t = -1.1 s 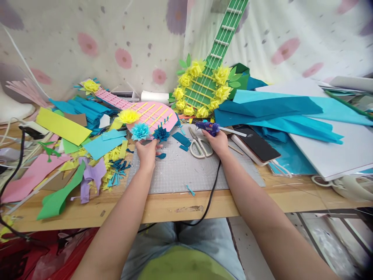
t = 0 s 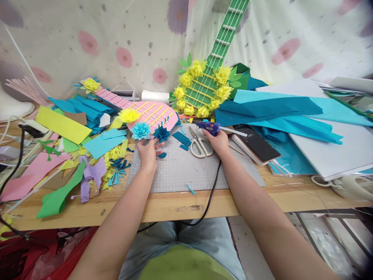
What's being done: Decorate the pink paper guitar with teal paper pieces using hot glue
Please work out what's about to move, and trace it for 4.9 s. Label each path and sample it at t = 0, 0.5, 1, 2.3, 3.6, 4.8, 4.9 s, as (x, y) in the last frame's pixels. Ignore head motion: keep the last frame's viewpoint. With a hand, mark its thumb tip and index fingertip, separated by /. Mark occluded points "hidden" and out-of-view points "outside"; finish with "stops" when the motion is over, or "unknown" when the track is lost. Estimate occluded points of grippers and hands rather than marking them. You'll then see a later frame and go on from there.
left hand: (156, 139)/(149, 136) (156, 142)/(145, 136) (157, 140)/(144, 136) (158, 139)/(143, 133) (140, 135)/(129, 136) (152, 137)/(138, 136) (151, 137)/(138, 136)
right hand: (203, 130)/(207, 132) (203, 130)/(207, 133) (203, 130)/(207, 132) (203, 130)/(206, 132) (203, 130)/(208, 133) (220, 138)/(228, 126) (242, 141)/(247, 128)

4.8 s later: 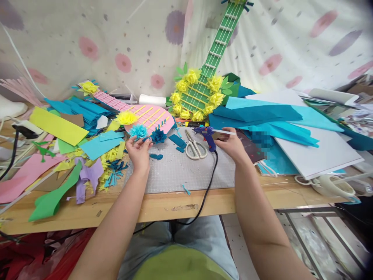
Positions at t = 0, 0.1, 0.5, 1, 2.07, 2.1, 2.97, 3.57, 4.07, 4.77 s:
purple hot glue gun: (206, 134) (206, 134) (206, 134) (206, 134) (206, 134) (206, 134) (208, 127) (196, 135) (185, 142) (185, 142)
left hand: (149, 139)/(136, 137) (149, 138)/(135, 137) (146, 139)/(133, 138) (144, 139)/(129, 138) (152, 140)/(139, 137) (152, 140)/(139, 137) (159, 142)/(148, 139) (161, 143)/(150, 140) stops
right hand: (214, 141)/(221, 130) (233, 143)/(238, 131) (270, 160)/(268, 146) (258, 155)/(254, 142) (212, 152)/(208, 151) (212, 150)/(209, 149) (199, 134)/(201, 137) unknown

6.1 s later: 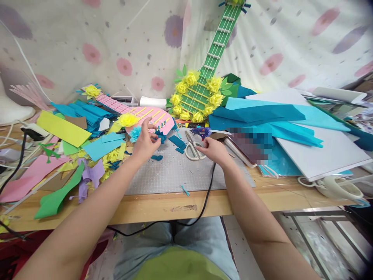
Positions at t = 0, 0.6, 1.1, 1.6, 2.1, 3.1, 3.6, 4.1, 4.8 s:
small teal paper leaf: (161, 137) (167, 138) (173, 125) (170, 132) (166, 134) (162, 136) (163, 136) (164, 136) hidden
left hand: (159, 140)/(154, 118) (165, 143)/(171, 115) (165, 133)/(166, 131) (164, 144)/(165, 142) (158, 143)/(161, 142) (156, 141)/(160, 141) stops
right hand: (196, 147)/(205, 147) (171, 142)/(167, 138) (175, 125)/(179, 123) (171, 132)/(175, 129) (166, 134)/(170, 131) (162, 135)/(167, 133) (164, 134)/(166, 133) stops

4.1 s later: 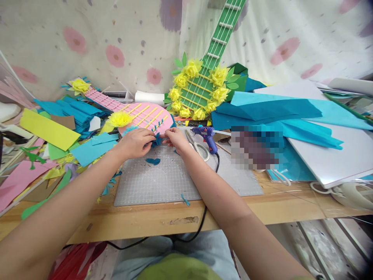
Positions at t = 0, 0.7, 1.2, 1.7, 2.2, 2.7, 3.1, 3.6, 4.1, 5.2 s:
small teal paper leaf: (150, 160) (150, 160) (150, 160) (150, 160) (150, 160) (152, 160) (152, 157) (150, 154) (149, 156) (143, 155)
left hand: (150, 143)/(156, 142) (150, 142)/(156, 142) (137, 133)/(144, 126) (146, 144)/(147, 138) (134, 143)/(133, 149) (151, 160)/(147, 160) (151, 157)/(146, 155) (149, 154)/(149, 152) (152, 158)/(150, 151) (143, 148)/(138, 140)
right hand: (164, 134)/(166, 132) (164, 134)/(166, 132) (168, 132)/(169, 130) (176, 145)/(177, 147) (181, 148)/(186, 152) (209, 152)/(218, 152) (203, 143)/(211, 139) (200, 138)/(204, 140) (202, 137)/(205, 138) (201, 134)/(205, 137)

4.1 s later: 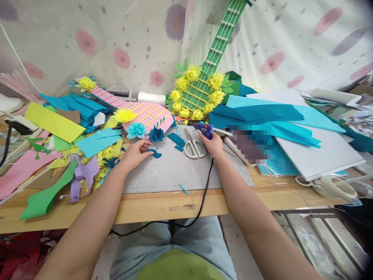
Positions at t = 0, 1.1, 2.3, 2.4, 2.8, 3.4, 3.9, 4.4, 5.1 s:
purple hot glue gun: (205, 129) (205, 127) (183, 137) (182, 139) (179, 143) (177, 144) (177, 143) (196, 130) (201, 130)
small teal paper leaf: (151, 150) (146, 149) (153, 146) (153, 146) (154, 146) (155, 145) (156, 146) (155, 145) (151, 142)
left hand: (153, 152)/(151, 146) (146, 142)/(141, 135) (153, 146)/(151, 144) (153, 146)/(151, 144) (156, 144)/(151, 144) (155, 143)/(151, 144) (158, 145)/(153, 145) (157, 145)/(152, 144) (151, 141)/(147, 142)
right hand: (200, 134)/(203, 136) (200, 131)/(202, 135) (180, 144)/(181, 144) (178, 145)/(179, 144) (175, 149)/(175, 144) (173, 150)/(174, 146) (173, 149)/(174, 145) (189, 135)/(191, 135) (197, 134)/(202, 136)

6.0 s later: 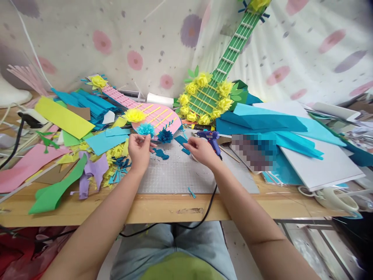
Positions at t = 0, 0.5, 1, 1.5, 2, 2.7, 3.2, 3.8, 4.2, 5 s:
left hand: (150, 134)/(142, 139) (151, 132)/(144, 133) (154, 137)/(149, 135) (154, 138)/(150, 136) (154, 138)/(150, 137) (154, 138)/(148, 136) (155, 139)/(147, 136) (154, 138)/(146, 132) (153, 139)/(145, 137) (158, 141)/(149, 139)
right hand: (184, 144)/(188, 149) (167, 141)/(167, 141) (186, 148)/(190, 147) (170, 141)/(167, 138) (165, 147)/(165, 148) (165, 140)/(164, 140) (171, 146)/(173, 146) (193, 147)/(202, 151) (178, 148)/(176, 135) (166, 137)/(166, 131)

